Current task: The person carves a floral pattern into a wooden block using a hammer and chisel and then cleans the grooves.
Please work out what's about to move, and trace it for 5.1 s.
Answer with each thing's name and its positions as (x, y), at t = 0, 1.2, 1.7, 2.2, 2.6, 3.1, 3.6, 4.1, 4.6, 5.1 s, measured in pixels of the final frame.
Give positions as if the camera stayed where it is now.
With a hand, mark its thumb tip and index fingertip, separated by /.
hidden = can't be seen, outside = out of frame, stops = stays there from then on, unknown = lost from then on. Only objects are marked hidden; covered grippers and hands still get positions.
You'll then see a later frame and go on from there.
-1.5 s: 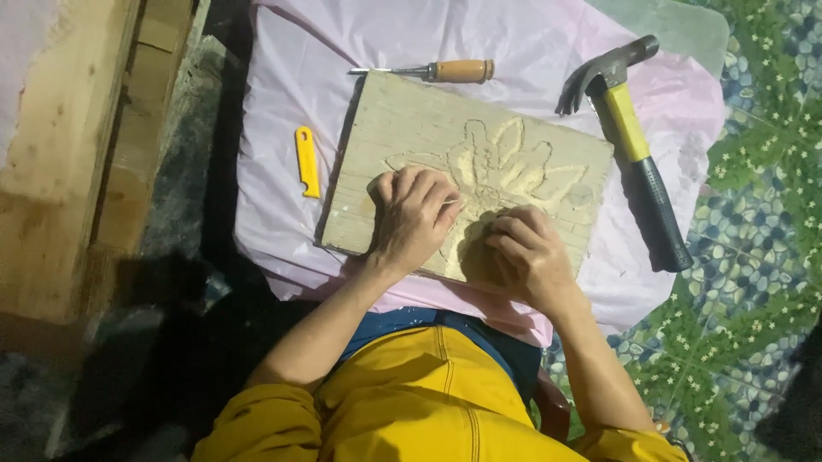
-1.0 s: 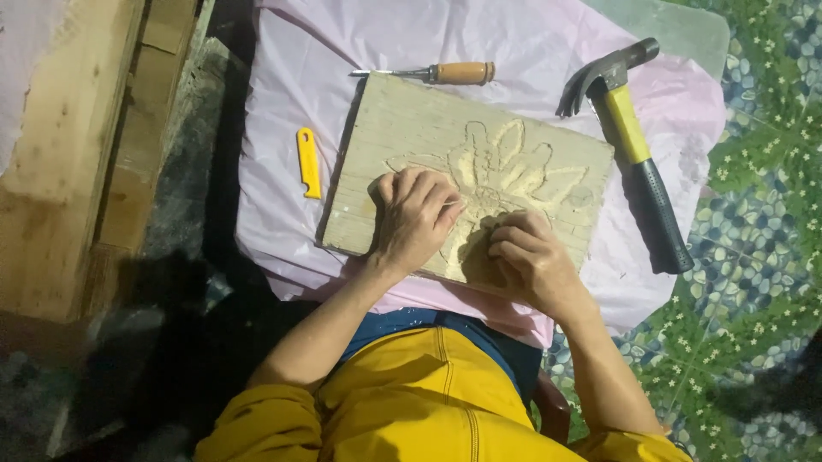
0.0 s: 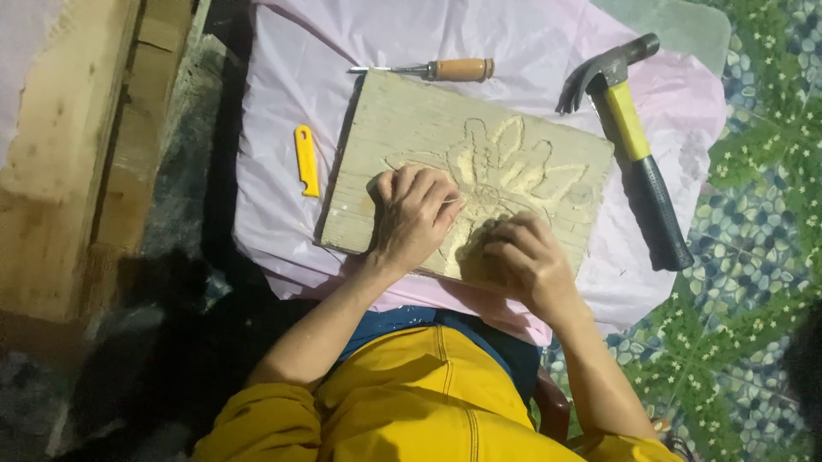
blue sandpaper piece: hidden hidden hidden hidden hidden hidden hidden (570, 158) (552, 169) (558, 168)
right hand: (489, 247)/(485, 249) (488, 265)/(484, 271) (518, 236)/(513, 232) (528, 244)/(525, 240) (530, 247)/(525, 239) (540, 246)/(536, 246) (568, 236)/(557, 234) (567, 171)/(563, 178) (533, 188)/(535, 191) (535, 192)/(528, 194)

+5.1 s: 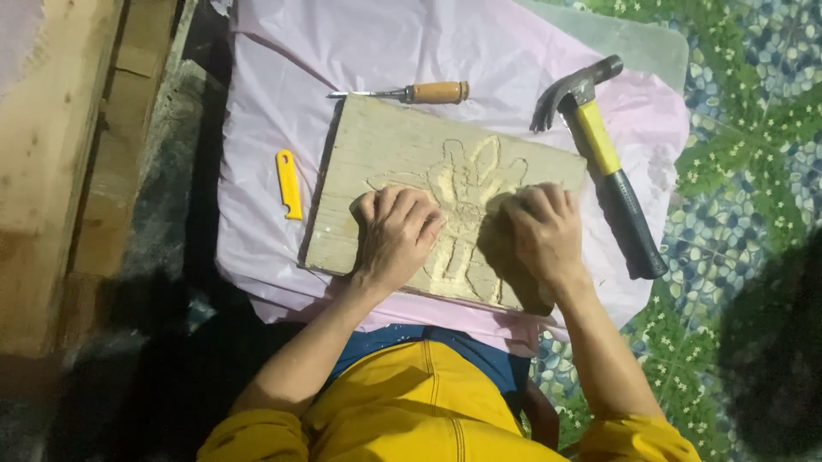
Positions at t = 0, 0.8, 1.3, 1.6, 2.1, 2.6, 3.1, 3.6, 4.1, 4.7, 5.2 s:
right hand: (512, 204)/(506, 206) (536, 191)/(534, 192) (505, 204)/(502, 206) (510, 201)/(504, 208) (532, 194)/(529, 198) (513, 209)/(509, 215) (494, 195)/(490, 199) (510, 157)/(510, 165) (491, 177)/(490, 183) (515, 134)/(512, 143) (483, 152)/(485, 144)

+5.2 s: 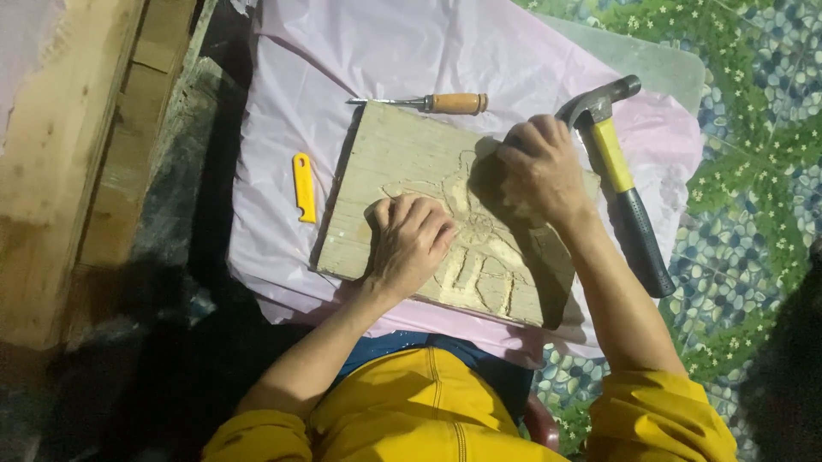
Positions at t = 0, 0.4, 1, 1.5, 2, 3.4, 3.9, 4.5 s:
right hand: (498, 162)/(500, 153) (493, 157)/(496, 158) (514, 146)/(513, 150) (512, 148)/(513, 150) (501, 186)/(507, 194) (456, 206)/(464, 198) (549, 207)/(529, 206) (520, 256)/(523, 266)

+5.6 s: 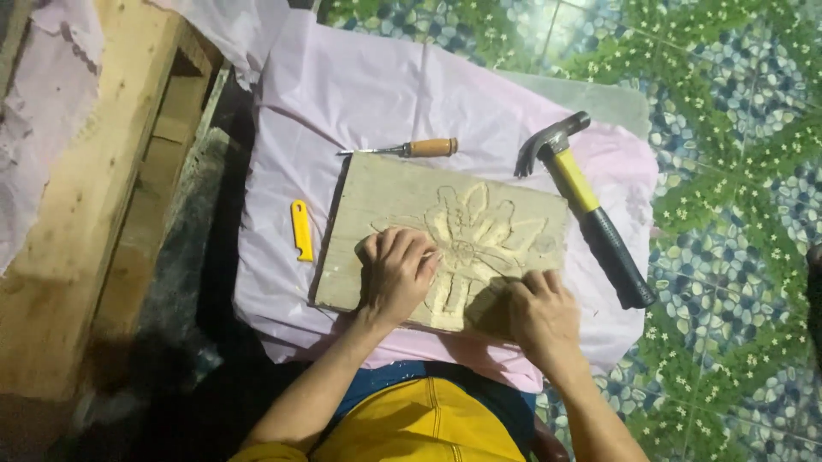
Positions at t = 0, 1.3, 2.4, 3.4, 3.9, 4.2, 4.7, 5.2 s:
blue sandpaper piece: hidden (512, 253) (514, 227) hidden hidden (491, 237) hidden hidden
left hand: (439, 253)/(435, 249) (459, 255)/(455, 238) (453, 251)/(453, 238) stops
right hand: (516, 298)/(508, 293) (517, 248)/(511, 246) (523, 222)/(519, 222) (544, 214)/(545, 216) (509, 234)/(504, 237) (501, 233)/(495, 237) (499, 229)/(500, 235) (497, 214)/(499, 212)

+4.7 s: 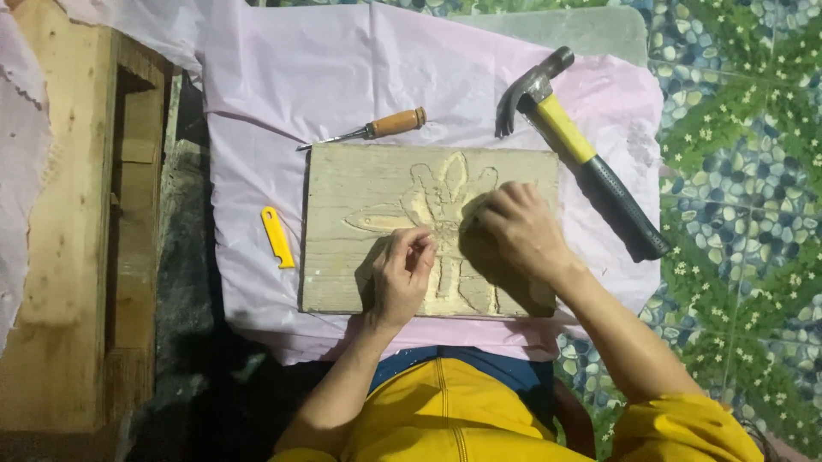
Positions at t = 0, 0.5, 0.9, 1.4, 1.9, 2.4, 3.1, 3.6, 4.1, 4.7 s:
right hand: (485, 214)/(488, 219) (481, 197)/(483, 196) (479, 203)/(479, 206) (490, 181)/(481, 185) (518, 165)/(519, 167) (520, 186)/(522, 192) (516, 185)/(515, 193) (514, 183)/(516, 193) (542, 183)/(534, 190) (540, 199)/(534, 203)

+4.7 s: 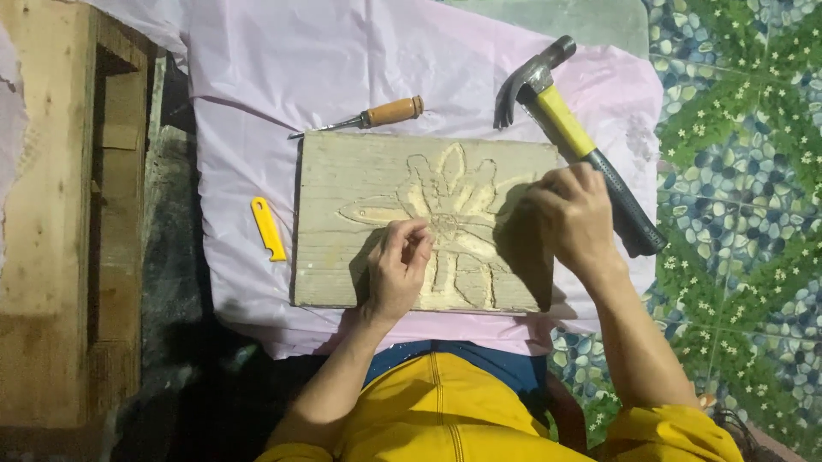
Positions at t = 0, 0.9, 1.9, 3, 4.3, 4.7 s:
wooden-handled chisel: (367, 118) (367, 118) (367, 118) (367, 118) (367, 118) (383, 126)
left hand: (431, 235)/(427, 223) (432, 235)/(426, 223) (384, 218)/(379, 209) (294, 134)/(281, 122) (315, 144)/(306, 118) (398, 141)/(389, 140)
right hand: (538, 195)/(533, 199) (550, 194)/(543, 202) (485, 203)/(485, 204) (597, 167)/(581, 144) (479, 195)/(468, 182) (580, 214)/(577, 202)

